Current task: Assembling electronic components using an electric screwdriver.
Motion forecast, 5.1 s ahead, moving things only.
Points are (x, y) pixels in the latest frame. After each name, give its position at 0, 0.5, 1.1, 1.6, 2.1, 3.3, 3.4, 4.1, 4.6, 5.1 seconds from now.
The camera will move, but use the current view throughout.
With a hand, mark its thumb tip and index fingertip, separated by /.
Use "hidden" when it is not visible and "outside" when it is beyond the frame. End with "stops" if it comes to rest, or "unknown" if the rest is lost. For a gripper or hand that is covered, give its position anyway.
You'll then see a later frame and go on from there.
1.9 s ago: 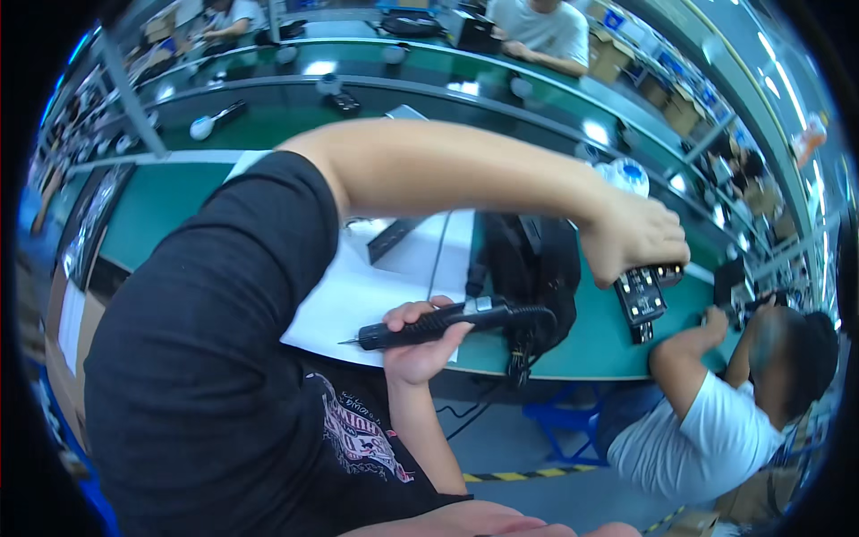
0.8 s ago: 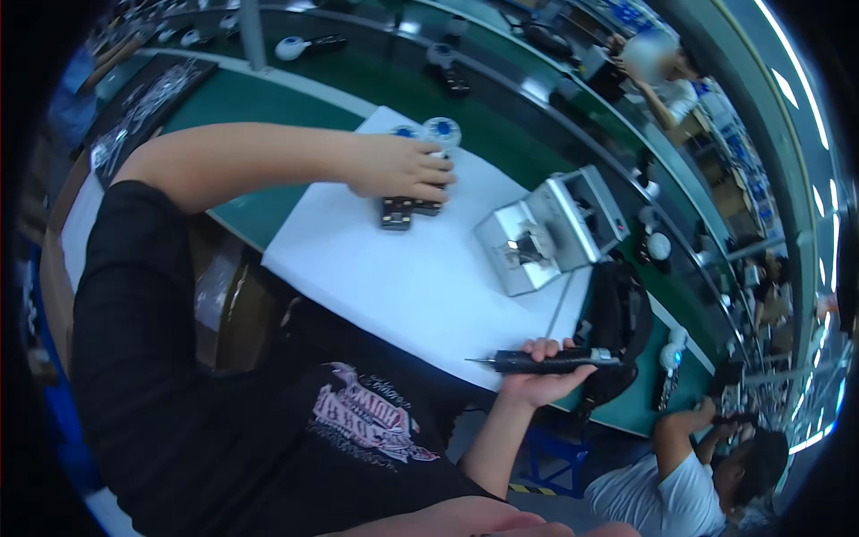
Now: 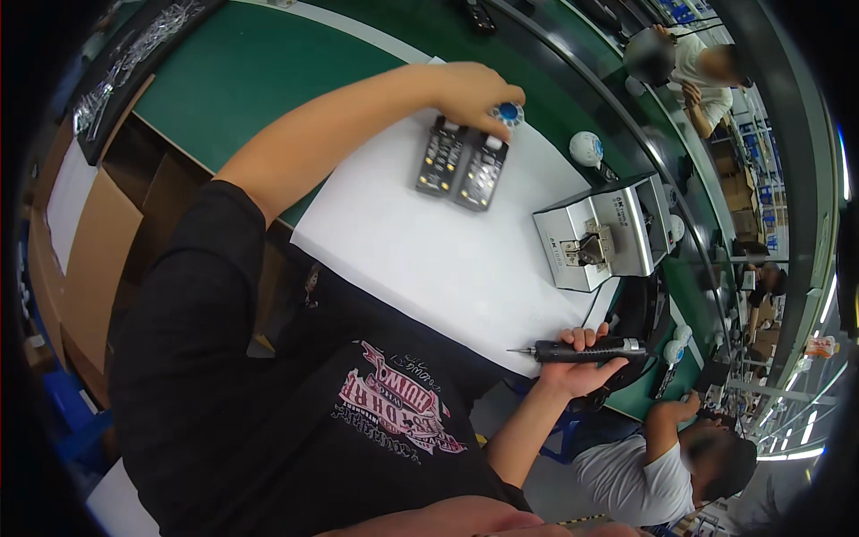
black electric screwdriver: (585, 350) (665, 352) (651, 296) (616, 292) (683, 302) (602, 281) (612, 281) (621, 328) (608, 338) (665, 323)
black circuit device with white-blue ball head: (489, 158) (492, 254) (504, 268) (506, 271) (504, 270) (507, 272) (509, 271) (511, 264) stops
left hand: (505, 134)/(512, 102) (516, 233)/(514, 189) (523, 244)/(525, 203) (526, 245)/(523, 206) (524, 241)/(521, 204) (525, 244)/(519, 207) (526, 242)/(520, 204) (526, 233)/(517, 196) stops
right hand: (626, 363)/(607, 326) (708, 385)/(689, 321) (690, 341)/(674, 253) (663, 345)/(639, 252) (712, 348)/(702, 266) (666, 342)/(630, 245) (673, 344)/(640, 249) (666, 380)/(651, 279) (646, 391)/(632, 296) (690, 376)/(682, 279)

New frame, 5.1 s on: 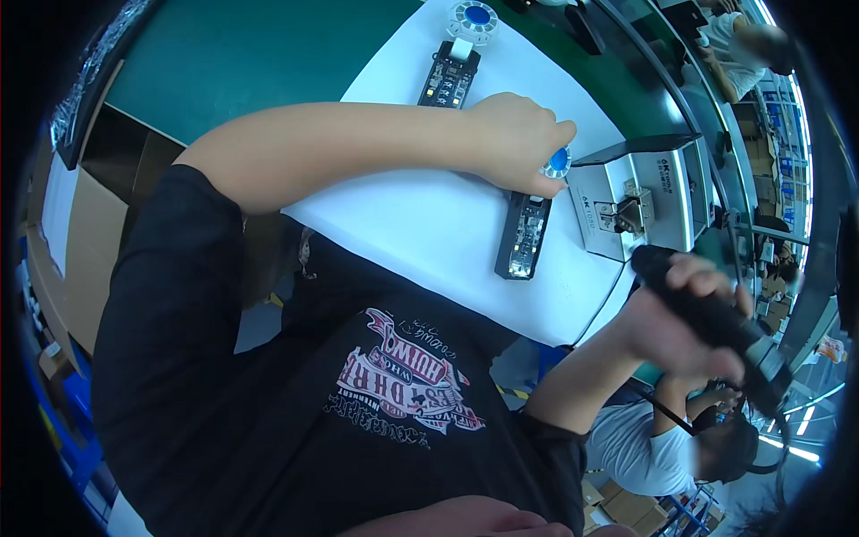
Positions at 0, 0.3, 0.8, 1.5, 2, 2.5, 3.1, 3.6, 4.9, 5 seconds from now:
black electric screwdriver: (709, 320) (710, 267) (632, 322) (638, 325) (646, 322) (614, 329) (617, 305) (622, 310) hidden hidden
black circuit device with white-blue ball head: (532, 219) (521, 214) (508, 212) (518, 211) (609, 122) outside outside stops
left hand: (552, 187)/(544, 142) (551, 183)/(542, 140) (558, 187)/(546, 143) (556, 184)/(546, 140) (572, 68)/(543, 31) outside outside outside outside outside
right hand: (725, 386)/(733, 273) (741, 321)/(722, 219) (675, 403)/(665, 278) (679, 403)/(670, 299) (669, 345)/(665, 293) (655, 358)/(655, 312) (644, 342)/(656, 283) (604, 366)/(630, 305) (636, 316)/(636, 301) (633, 311)/(632, 297)

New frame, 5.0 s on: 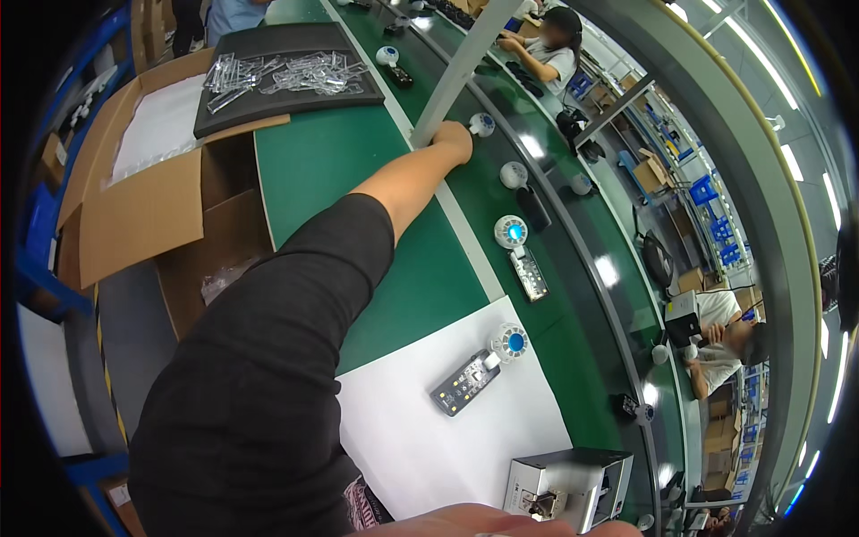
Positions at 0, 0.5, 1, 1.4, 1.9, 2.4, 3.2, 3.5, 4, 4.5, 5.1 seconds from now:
black electric screwdriver: hidden hidden hidden hidden hidden outside outside (550, 536) (555, 527) outside (542, 528)
black circuit device with white-blue ball head: (475, 373) (475, 373) (483, 364) (465, 309) (443, 324) stops
black circuit device with white-blue ball head: (470, 130) (548, 413) (507, 415) (497, 336) (489, 321) (465, 460) (472, 484) stops
left hand: (474, 149)/(460, 139) (531, 400)/(517, 372) (478, 415)/(485, 384) (466, 354)/(471, 316) (514, 344)/(534, 323) (494, 465)/(529, 434) (494, 472)/(509, 439) unknown
right hand: outside (534, 468)/(531, 453) (545, 491)/(546, 470) (558, 500)/(562, 477) (592, 479)/(597, 455) outside/(582, 519) outside/(601, 528) outside/(589, 514) outside/(589, 511) outside/(623, 528) outside/(584, 505)

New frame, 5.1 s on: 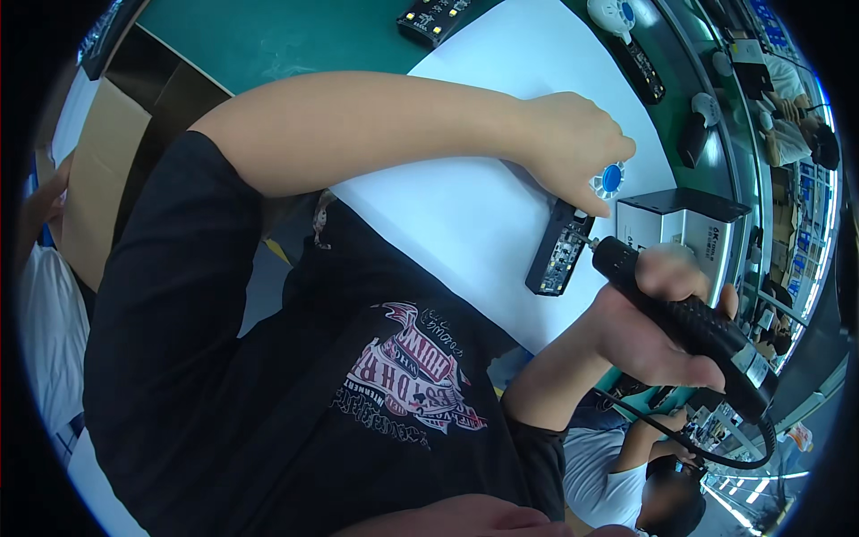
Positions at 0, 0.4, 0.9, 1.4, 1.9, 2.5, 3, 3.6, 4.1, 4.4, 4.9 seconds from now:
black electric screwdriver: (682, 320) (705, 345) (714, 355) (673, 355) (732, 372) (668, 364) (675, 348) (616, 408) (601, 390) (610, 408) (717, 398)
black circuit device with white-blue ball head: (570, 234) (571, 229) (574, 210) (578, 209) (574, 206) (582, 206) (581, 202) (652, 36) stops
black circuit device with white-blue ball head: hidden hidden hidden hidden hidden hidden hidden hidden outside (589, 130) (575, 183)
left hand: (598, 211)/(601, 157) (599, 206)/(599, 154) (602, 189)/(598, 136) (603, 186)/(598, 132) (599, 182)/(602, 130) (604, 181)/(603, 130) (607, 174)/(601, 124) outside outside (635, 141)/(621, 136) (604, 160)/(619, 107)
right hand: (709, 405)/(736, 287) (715, 427)/(755, 323) (731, 416)/(744, 322) (689, 417)/(709, 324) (738, 420)/(764, 338) (687, 433)/(716, 330) (689, 421)/(712, 335) (606, 423)/(641, 381) (592, 437)/(635, 393) (590, 434)/(645, 379) (714, 459)/(755, 373)

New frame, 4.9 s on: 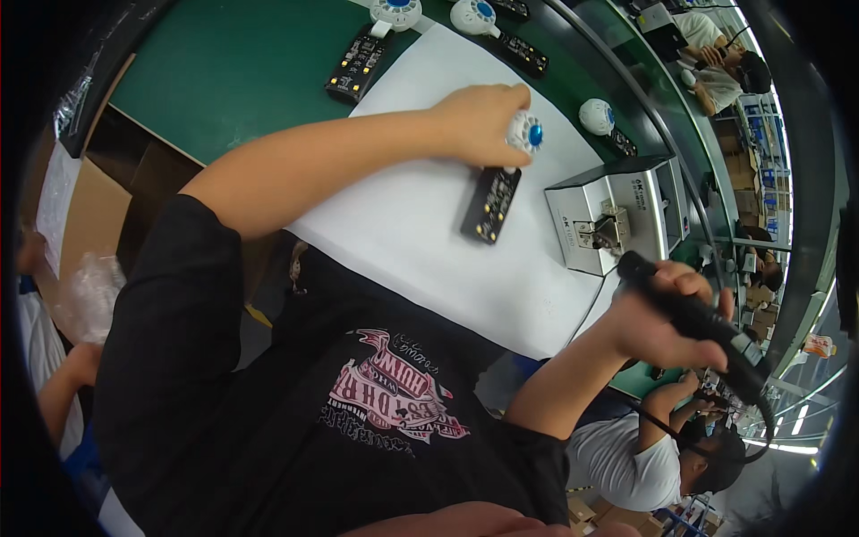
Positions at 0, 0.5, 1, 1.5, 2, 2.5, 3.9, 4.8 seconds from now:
black electric screwdriver: (691, 320) (651, 281) (636, 258) (683, 283) (625, 255) (616, 247) (622, 298) (689, 301)
black circuit device with white-blue ball head: (502, 185) (509, 221) (512, 227) (508, 226) (510, 229) (510, 227) (507, 201) (503, 202)
left hand: (520, 158)/(523, 109) (534, 197)/(526, 149) (538, 200)/(528, 155) (531, 198)/(521, 152) (531, 199)/(523, 153) (532, 197)/(523, 153) (526, 171)/(510, 127) (520, 171)/(510, 127)
right hand: (714, 375)/(721, 282) (699, 338)/(684, 234) (680, 311)/(662, 209) (715, 327)/(718, 248) (681, 323)/(662, 205) (679, 322)/(650, 202) (667, 354)/(648, 257) (713, 341)/(700, 245)

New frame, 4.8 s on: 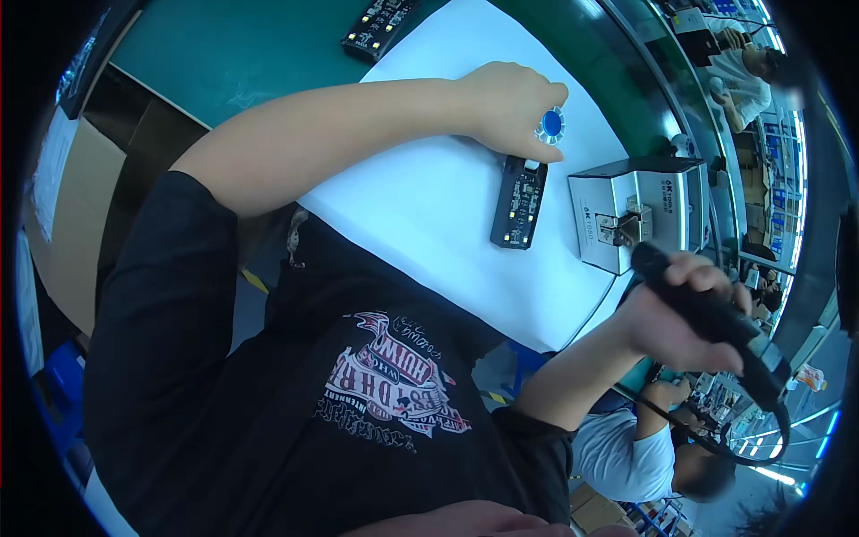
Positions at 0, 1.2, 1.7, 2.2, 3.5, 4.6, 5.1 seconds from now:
black electric screwdriver: (709, 318) (626, 316) (643, 334) (627, 358) (687, 357) (659, 280) (706, 320)
black circuit device with white-blue ball head: (526, 184) (533, 192) (526, 175) outside hidden hidden hidden
black circuit device with white-blue ball head: hidden (655, 97) (655, 97) (655, 97) (520, 206) (536, 220) (532, 218)
left hand: (549, 155)/(542, 107) (554, 157)/(544, 113) (547, 154)/(539, 108) outside (557, 185)/(575, 147) (560, 189)/(558, 148) (560, 190)/(557, 147)
right hand: (725, 363)/(727, 263) (657, 389)/(661, 262) (658, 359)/(660, 301) (614, 376)/(633, 321) (696, 411)/(720, 317) (696, 350)/(693, 242) (719, 377)/(733, 280)

